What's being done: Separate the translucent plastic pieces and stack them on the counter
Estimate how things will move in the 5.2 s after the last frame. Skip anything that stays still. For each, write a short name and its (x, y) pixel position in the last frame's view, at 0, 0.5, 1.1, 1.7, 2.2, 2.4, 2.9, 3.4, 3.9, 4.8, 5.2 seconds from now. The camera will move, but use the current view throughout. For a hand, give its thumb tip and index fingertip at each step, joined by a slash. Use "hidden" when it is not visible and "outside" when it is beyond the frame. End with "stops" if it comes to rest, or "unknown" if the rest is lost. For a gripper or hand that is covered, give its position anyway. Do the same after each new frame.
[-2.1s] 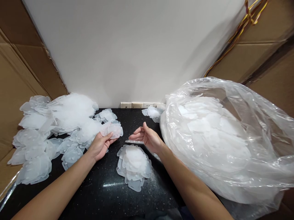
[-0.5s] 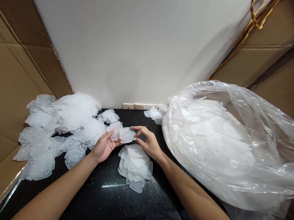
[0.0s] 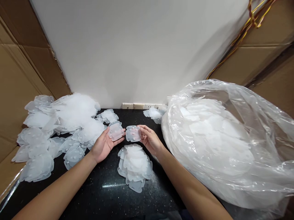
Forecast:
translucent plastic piece: (116, 131) (119, 133) (136, 133) (136, 131) (135, 133) (136, 134) hidden hidden hidden hidden hidden
translucent plastic piece: hidden (114, 125) (115, 125) (120, 129) (117, 131) (119, 132) (122, 133) (136, 132) (136, 130) hidden hidden
small bunch of translucent plastic pieces: (108, 116) (108, 116) (108, 116) (108, 116) (108, 116) (108, 116) (108, 116) (109, 115) (110, 115) (117, 138) (120, 144)
left hand: (110, 126)/(120, 125) (107, 124)/(123, 126) (118, 136)/(120, 129) (117, 128)/(120, 130) (120, 131)/(116, 123) (116, 128)/(119, 125) (111, 123)/(121, 123) (117, 122)/(116, 115) (117, 119)/(110, 110) (124, 130)/(120, 128) (123, 133)/(123, 130)
right hand: (140, 128)/(138, 127) (131, 141)/(129, 136) (140, 126)/(140, 129) (147, 121)/(139, 126) (146, 122)/(138, 127) (143, 123)/(138, 128) (132, 140)/(128, 133) (141, 124)/(138, 127) (150, 119)/(137, 122) (141, 130)/(133, 136) (134, 138)/(132, 143)

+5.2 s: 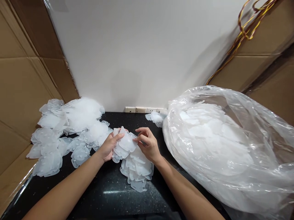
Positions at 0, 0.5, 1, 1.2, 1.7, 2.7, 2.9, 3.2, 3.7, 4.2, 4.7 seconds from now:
small bunch of translucent plastic pieces: (123, 144) (125, 144) (125, 144) (125, 144) (122, 145) (125, 137) (126, 137) (127, 137) (122, 134) (120, 133) (124, 136)
left hand: (127, 134)/(126, 131) (130, 136)/(127, 132) (130, 136)/(127, 132) (130, 136)/(127, 132) (130, 136)/(126, 133) (126, 132)/(121, 128) (125, 132)/(121, 128) (126, 134)/(123, 128) (124, 132)/(119, 127) (122, 131)/(116, 125) (127, 134)/(121, 128)
right hand: (136, 139)/(135, 143) (143, 138)/(142, 139) (140, 137)/(138, 134) (139, 137)/(138, 134) (137, 137)/(141, 139) (137, 137)/(133, 129) (135, 141)/(130, 131) (136, 138)/(131, 135) (142, 131)/(140, 130) (138, 142)/(141, 138) (136, 141)/(133, 139)

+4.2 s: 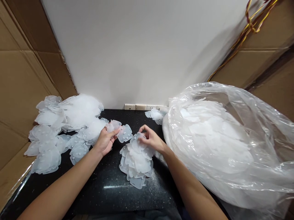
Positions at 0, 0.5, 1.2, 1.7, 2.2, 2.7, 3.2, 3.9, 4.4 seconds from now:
small bunch of translucent plastic pieces: (119, 131) (123, 133) (119, 128) (121, 128) (124, 128) (129, 131) (116, 133) (117, 137) (116, 138)
left hand: (121, 129)/(115, 123) (126, 132)/(120, 126) (119, 129)/(117, 123) (120, 129)/(116, 125) (122, 129)/(119, 126) (126, 132)/(124, 128) (118, 125)/(123, 129) (111, 125)/(130, 125) (114, 125)/(130, 127)
right hand: (137, 139)/(140, 136) (135, 138)/(132, 136) (152, 120)/(142, 123) (153, 120)/(142, 124) (149, 123)/(144, 131) (138, 136)/(134, 130) (142, 128)/(141, 126) (134, 143)/(132, 130) (134, 148)/(125, 141)

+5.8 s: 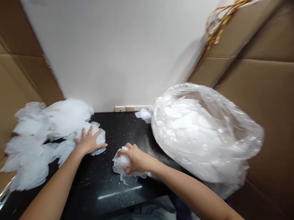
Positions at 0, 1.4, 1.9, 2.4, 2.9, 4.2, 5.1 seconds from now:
heaped stack of translucent plastic pieces: (128, 164) (120, 165) hidden hidden hidden hidden hidden
loose pile of translucent plastic pieces: (93, 138) (91, 141) (90, 143) (107, 151) (106, 151) (108, 145) (108, 145)
left hand: (107, 143)/(101, 130) (99, 129)/(96, 123) (94, 132)/(88, 128) (113, 141)/(115, 136) (111, 138)/(112, 136) (116, 133)/(118, 128) (117, 141)/(120, 134)
right hand: (126, 173)/(117, 157) (120, 172)/(114, 160) (179, 113)/(181, 104) (113, 148)/(112, 139) (120, 138)/(120, 135) (128, 135)/(127, 132) (137, 122)/(127, 129)

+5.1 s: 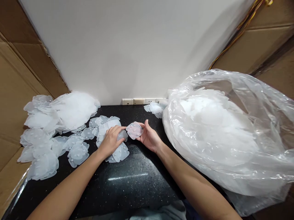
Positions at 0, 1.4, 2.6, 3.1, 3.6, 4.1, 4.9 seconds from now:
thin stack of translucent plastic pieces: (135, 130) (138, 127) (136, 132) (135, 134) (129, 134) (137, 129) (141, 129)
translucent plastic piece: hidden hidden (115, 135) (121, 135) (123, 133) (118, 127) (122, 127)
left hand: (123, 137)/(126, 130) (117, 124)/(125, 125) (116, 130)/(114, 131) (122, 127)/(122, 126) (122, 132)/(126, 125) (116, 124)/(117, 119) (113, 120)/(120, 119)
right hand: (146, 117)/(135, 124) (136, 128)/(132, 121) (138, 124)/(138, 128) (136, 129)/(131, 129) (127, 140)/(122, 131) (144, 118)/(134, 123) (140, 125)/(139, 119)

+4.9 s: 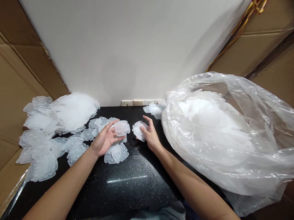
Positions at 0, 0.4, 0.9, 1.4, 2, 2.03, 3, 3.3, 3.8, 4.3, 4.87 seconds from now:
thin stack of translucent plastic pieces: (140, 130) (138, 129) (133, 134) (135, 136) (135, 138) (136, 138) (139, 130) (135, 132) (138, 134) (137, 135) (143, 137)
translucent plastic piece: (122, 128) (124, 130) (126, 137) hidden hidden hidden hidden hidden hidden hidden hidden
translucent plastic piece: hidden hidden hidden hidden (113, 127) (112, 127) (124, 131) (125, 131) hidden hidden hidden
translucent plastic piece: hidden hidden hidden hidden hidden hidden hidden hidden (121, 137) (120, 131) (122, 130)
left hand: (113, 121)/(119, 120) (114, 121)/(123, 121) (117, 124)/(126, 126) (113, 130)/(114, 126) (112, 128)/(111, 127) (111, 128)/(110, 126) (119, 127)/(117, 124) (121, 129)/(119, 125) (123, 135)/(123, 130) (118, 130)/(120, 127) (120, 129)/(118, 124)
right hand: (139, 127)/(139, 120) (141, 129)/(136, 119) (128, 144)/(124, 130) (138, 125)/(132, 136) (135, 131)/(135, 134) (135, 131)/(137, 133) (140, 128)/(137, 120) (131, 134)/(128, 126) (140, 123)/(137, 133) (139, 133)/(134, 126) (144, 134)/(142, 120)

